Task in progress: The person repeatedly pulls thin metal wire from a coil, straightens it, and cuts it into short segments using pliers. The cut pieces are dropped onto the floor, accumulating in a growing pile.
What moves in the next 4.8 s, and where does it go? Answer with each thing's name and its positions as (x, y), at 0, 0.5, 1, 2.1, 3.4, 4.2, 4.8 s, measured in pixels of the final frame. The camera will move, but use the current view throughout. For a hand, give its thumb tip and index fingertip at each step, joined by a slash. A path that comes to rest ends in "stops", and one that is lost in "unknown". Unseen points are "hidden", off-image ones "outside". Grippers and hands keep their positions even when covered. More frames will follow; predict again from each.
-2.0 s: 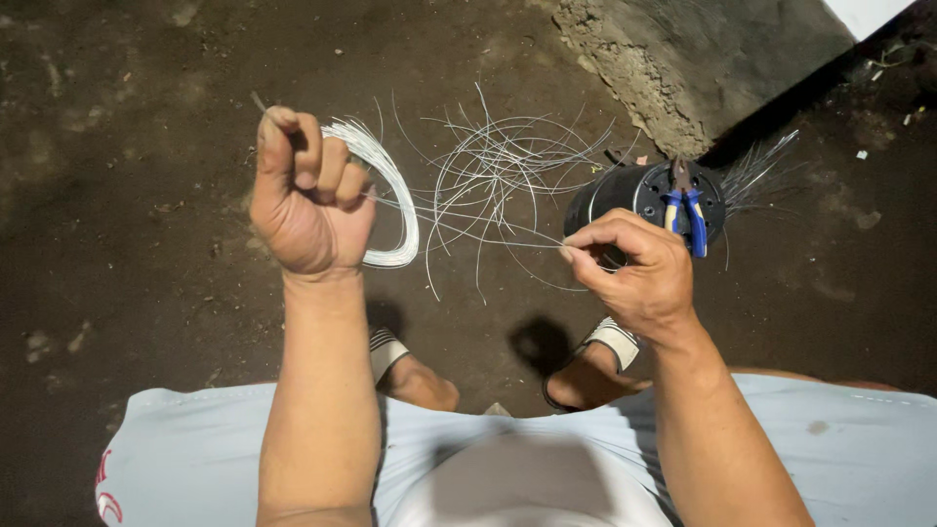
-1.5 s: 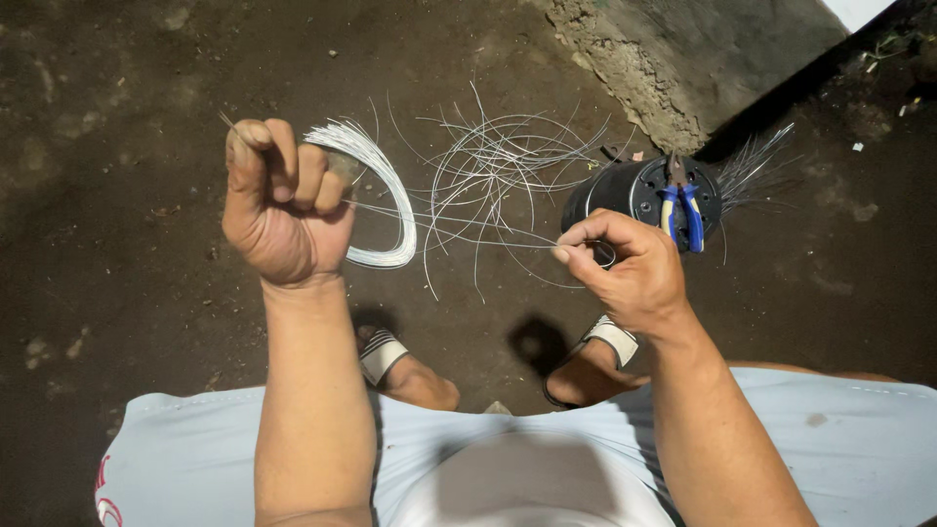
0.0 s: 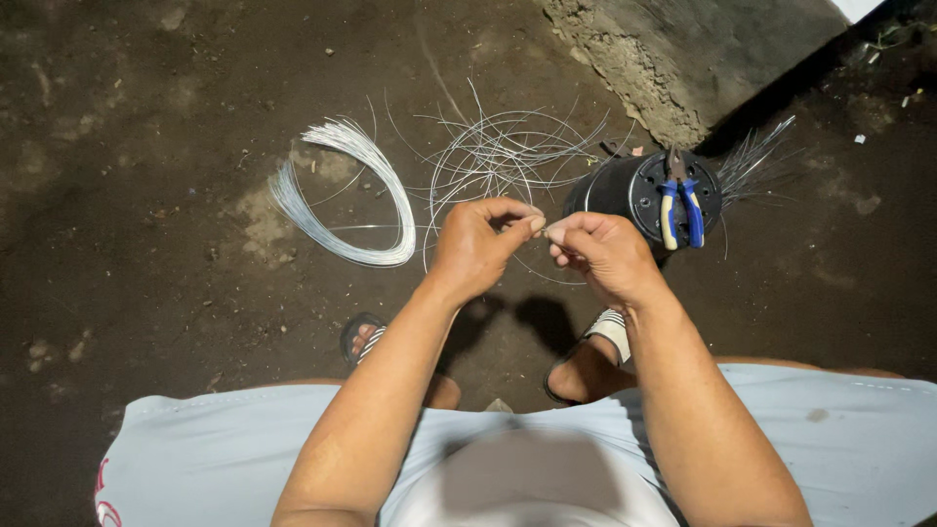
small bunch of thin metal wires: (542, 231) (542, 236) (547, 222) (526, 224) (520, 243) (657, 236) (573, 138)
left hand: (536, 224)/(538, 219) (536, 235)/(532, 235) (546, 238)/(542, 247) (545, 280)/(544, 289) (530, 281)/(544, 239) (522, 287)/(542, 262) (469, 243)/(478, 237)
right hand: (557, 233)/(552, 237) (550, 237)/(551, 243) (570, 255)/(567, 238) (570, 294)/(568, 271) (554, 279)/(554, 271) (798, 179)/(828, 212) (709, 50)/(712, 80)

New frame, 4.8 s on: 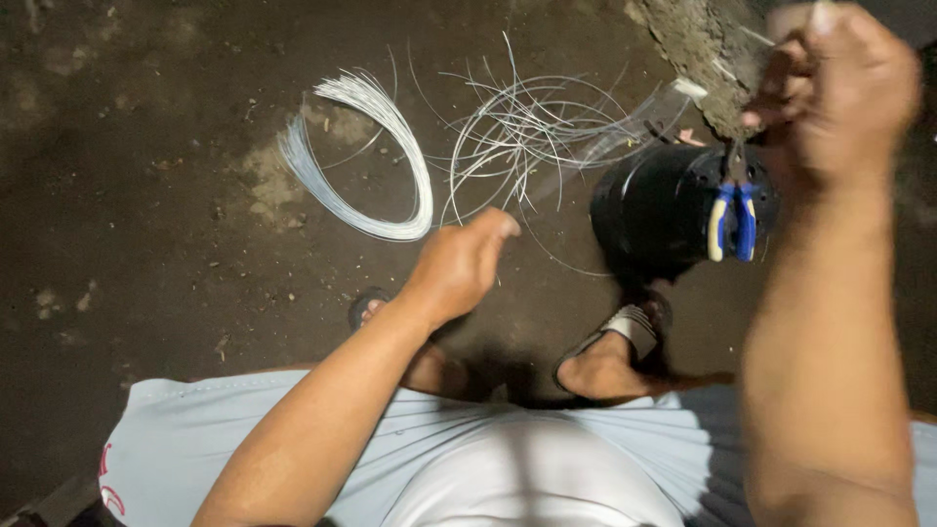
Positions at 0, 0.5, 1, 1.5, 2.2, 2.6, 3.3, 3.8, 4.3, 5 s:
small bunch of thin metal wires: (630, 129) (400, 79) (425, 70) (537, 62) (622, 127) (627, 168) (638, 190) (626, 206) (621, 192) (493, 144)
single thin metal wire: hidden hidden (507, 185) (587, 115) (652, 100) (646, 149) hidden hidden hidden hidden
left hand: (498, 235)/(508, 228) (415, 158)/(440, 144) (428, 171)/(449, 164) (472, 198)/(492, 188) (495, 236)/(509, 214) (523, 241)/(539, 233) (570, 265)/(596, 255) (593, 272)/(610, 266) (569, 268)/(595, 270) (485, 183)/(520, 157)
right hand: (813, 36)/(808, 74) (509, 202)/(512, 180) (529, 177)/(529, 169) (640, 76)/(639, 62) (770, 19)/outside (773, 61)/(755, 58) (756, 85)/(734, 82) (746, 69)/(729, 66) (724, 29)/(702, 40) (526, 264)/(534, 229)

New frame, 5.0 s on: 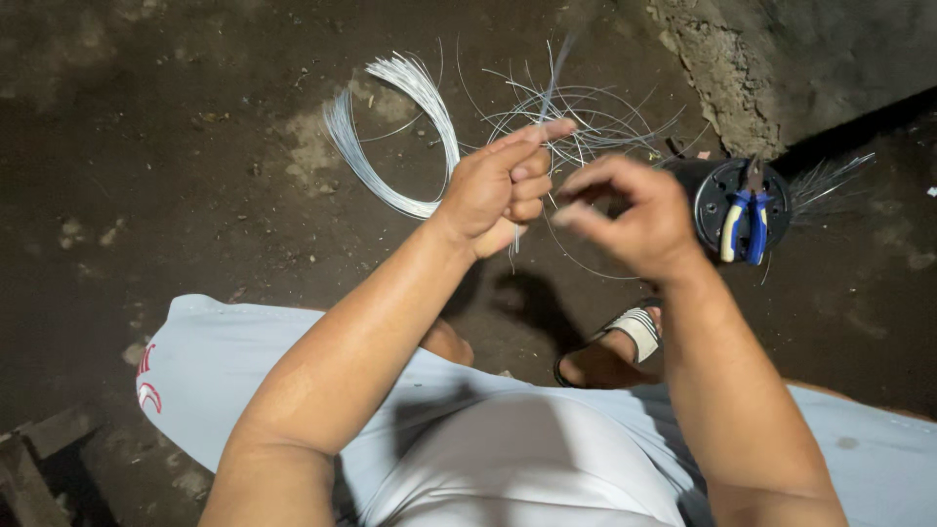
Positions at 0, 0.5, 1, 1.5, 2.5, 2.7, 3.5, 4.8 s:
small bunch of thin metal wires: (546, 110) (520, 98) (567, 83) (684, 155) (619, 210) (619, 212) (620, 201) (612, 217)
left hand: (534, 144)/(568, 126) (517, 123)/(549, 108) (536, 151)/(555, 157) (565, 214)/(586, 190) (622, 219)/(621, 205) (608, 221)/(610, 210) (612, 207)/(616, 195) (603, 228)/(596, 222)
right hand: (561, 220)/(572, 190) (509, 248)/(531, 223) (577, 171)/(577, 148) (795, 97)/(771, 82) (627, 211)/(622, 215) (623, 216)/(623, 222) (686, 201)/(654, 192) (628, 241)/(630, 219)

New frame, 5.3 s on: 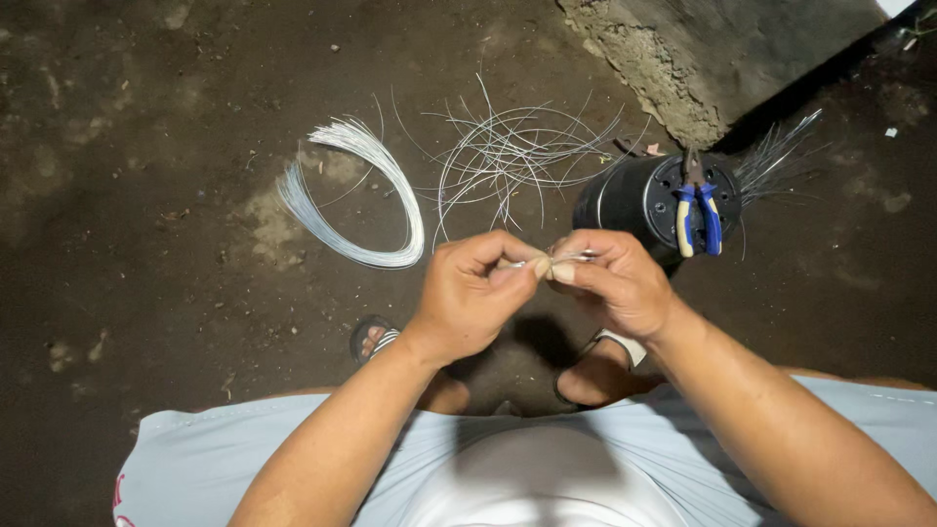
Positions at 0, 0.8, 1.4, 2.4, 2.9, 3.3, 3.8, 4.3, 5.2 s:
small bunch of thin metal wires: (550, 261) (560, 287) (544, 255) (544, 263) (537, 261) (546, 272) (560, 300) (548, 275) (556, 302)
left hand: (534, 272)/(539, 268) (549, 296)/(551, 287) (534, 262)/(533, 251) (536, 273)/(537, 266) (526, 271)/(527, 261) (534, 283)/(532, 278) (548, 313)/(542, 304) (534, 287)/(529, 279) (542, 322)/(533, 310)
right hand: (565, 273)/(560, 274) (587, 274)/(585, 274) (559, 273)/(557, 282) (559, 274)/(549, 289) (561, 289)/(567, 281) (556, 283)/(555, 264) (566, 287)/(565, 306) (559, 283)/(560, 268) (574, 309)/(567, 316)

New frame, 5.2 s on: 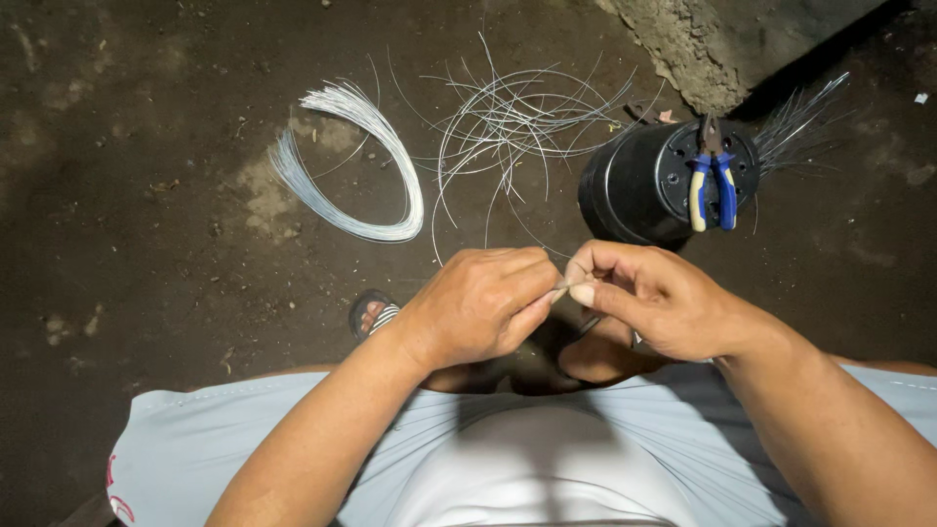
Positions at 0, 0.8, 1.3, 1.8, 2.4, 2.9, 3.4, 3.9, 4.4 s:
blue and cream handled pliers: (712, 171) (712, 171) (712, 171) (713, 162) (723, 150) (568, 248) (553, 250) stops
small bunch of thin metal wires: (564, 285) (543, 271) (568, 152) (571, 141) (604, 94) (615, 99) (599, 107) (589, 99) (592, 98)
left hand: (548, 308)/(539, 295) (532, 273)/(521, 270) (564, 267)/(553, 217) (530, 230)/(544, 216) (502, 212)/(499, 199) (495, 217)/(495, 199) (498, 222)/(497, 204) stops
right hand: (583, 293)/(575, 300) (579, 280)/(587, 271) (561, 239)/(552, 241) (688, 180)/(753, 151) (706, 173)/(751, 153) (569, 279)/(561, 271) (561, 281)/(563, 263) (559, 279)/(578, 283) (559, 281)/(563, 266)

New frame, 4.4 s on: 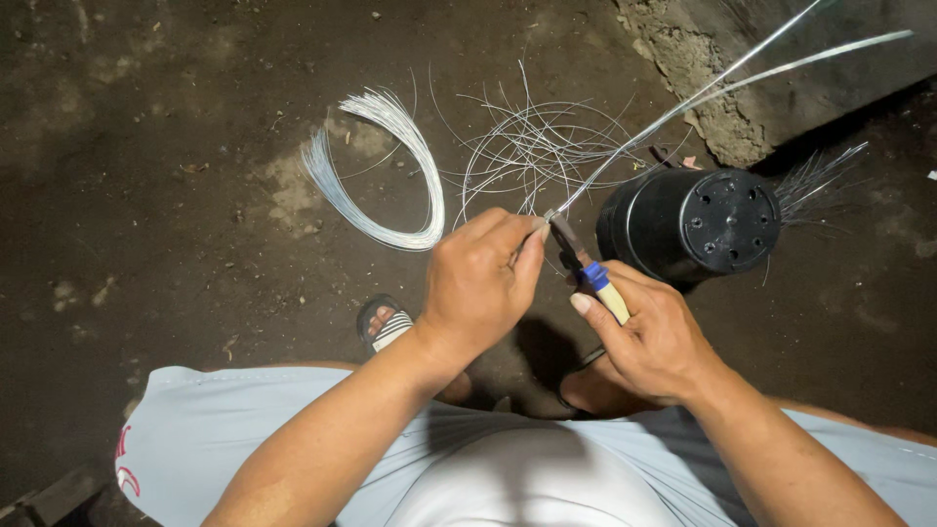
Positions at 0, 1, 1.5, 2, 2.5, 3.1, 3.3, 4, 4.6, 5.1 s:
blue and cream handled pliers: (591, 272) (601, 266) (589, 273) (590, 274) (592, 274) (593, 280) (593, 279) (597, 284) (600, 275) (743, 204)
small bunch of thin metal wires: (644, 135) (647, 148) (634, 154) (628, 151) (615, 148) (612, 156) (610, 154) (609, 159) (594, 162) (603, 178)
left hand: (541, 236)/(542, 225) (553, 248)/(540, 216) (525, 249)/(532, 209) (540, 241)/(543, 224) (543, 231)/(555, 229) (542, 226)/(557, 243) (539, 227)/(557, 245) (542, 230)/(560, 248) (538, 231)/(560, 244) (557, 252)/(575, 255)
right hand: (581, 303)/(586, 290) (591, 288)/(592, 273) (582, 306)/(580, 303) (579, 301)/(584, 292) (578, 306)/(580, 299) (578, 308)/(588, 303) (580, 306)/(585, 298) (577, 310)/(583, 299) (585, 294)/(589, 275) (717, 227)/(750, 225)

